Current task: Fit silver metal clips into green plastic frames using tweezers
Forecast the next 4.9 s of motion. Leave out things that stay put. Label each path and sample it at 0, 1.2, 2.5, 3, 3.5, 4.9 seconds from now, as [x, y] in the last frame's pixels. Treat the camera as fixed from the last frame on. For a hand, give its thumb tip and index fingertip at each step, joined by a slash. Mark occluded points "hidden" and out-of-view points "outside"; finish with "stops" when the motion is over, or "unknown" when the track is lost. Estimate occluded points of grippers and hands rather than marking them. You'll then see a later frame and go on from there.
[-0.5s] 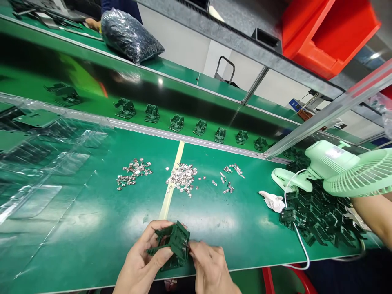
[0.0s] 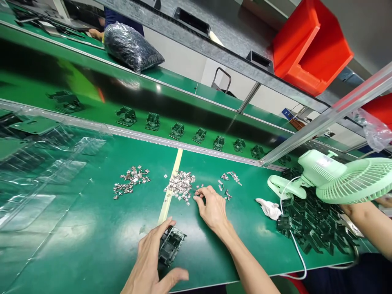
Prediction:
green plastic frame: [171, 246] [191, 236] [191, 236] [191, 236] [191, 236] [193, 250]
thin metal tweezers: hidden [186, 281] [207, 228] [193, 249] [172, 283] [207, 240]
right hand: [197, 196]/[196, 195] outside [207, 230]/[206, 228] unknown

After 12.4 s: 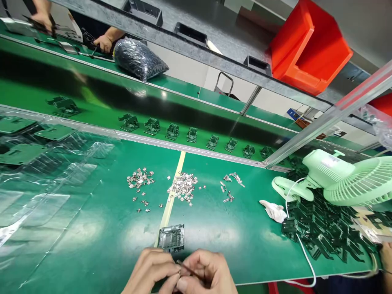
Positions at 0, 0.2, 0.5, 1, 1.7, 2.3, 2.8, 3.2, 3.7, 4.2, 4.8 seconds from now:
green plastic frame: [171, 238] [171, 238] [169, 247] [168, 266] [169, 255] [166, 249] [170, 246] [178, 250] [182, 255] [180, 253] [185, 241]
thin metal tweezers: [191, 271] [193, 267] [204, 243] [193, 249] hidden hidden hidden [196, 237] [199, 242] [193, 240] [204, 229]
right hand: [180, 277]/[182, 275] [184, 274]/[188, 277] [194, 238]/[195, 250] [186, 255]/[192, 261] [190, 260]/[177, 269] [193, 243]/[184, 250] [194, 204]/[192, 207] [196, 239]/[194, 249] [200, 244]/[196, 249] [198, 241]/[195, 247] [201, 230]/[200, 230]

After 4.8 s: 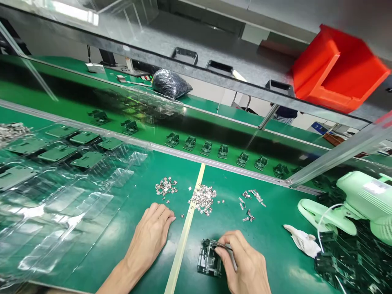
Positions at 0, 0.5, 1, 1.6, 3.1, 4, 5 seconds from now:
green plastic frame: [211, 257] [211, 257] [211, 257] [213, 258] [223, 273] outside outside
thin metal tweezers: [225, 247] hidden hidden [228, 259] [232, 268] outside hidden

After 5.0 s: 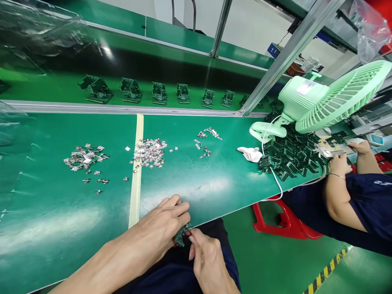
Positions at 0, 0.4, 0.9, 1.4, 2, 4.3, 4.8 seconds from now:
left hand: [170, 232]/[181, 235] [170, 231]/[183, 230] [169, 231]/[182, 231] [171, 230]/[183, 229] [171, 231]/[183, 231] outside unknown

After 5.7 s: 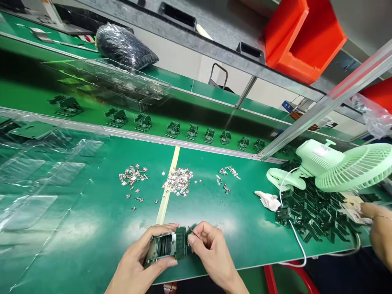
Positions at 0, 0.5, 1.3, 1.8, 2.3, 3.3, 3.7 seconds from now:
green plastic frame: [168, 247] [166, 260] [164, 248] [158, 248] [167, 245] [183, 250] [183, 240]
thin metal tweezers: [196, 234] [191, 242] hidden hidden hidden [198, 235] [193, 227]
left hand: [175, 252]/[171, 235] [175, 268]/[175, 246] [160, 253]/[167, 237] [170, 246]/[160, 247] [175, 253]/[170, 218] [180, 251]/[185, 224] [185, 249]/[181, 217]
right hand: [187, 234]/[193, 245] [183, 242]/[192, 250] [186, 253]/[173, 255] [193, 225]/[185, 231] [189, 198]/[187, 201] [194, 236]/[192, 241] [197, 227]/[194, 231]

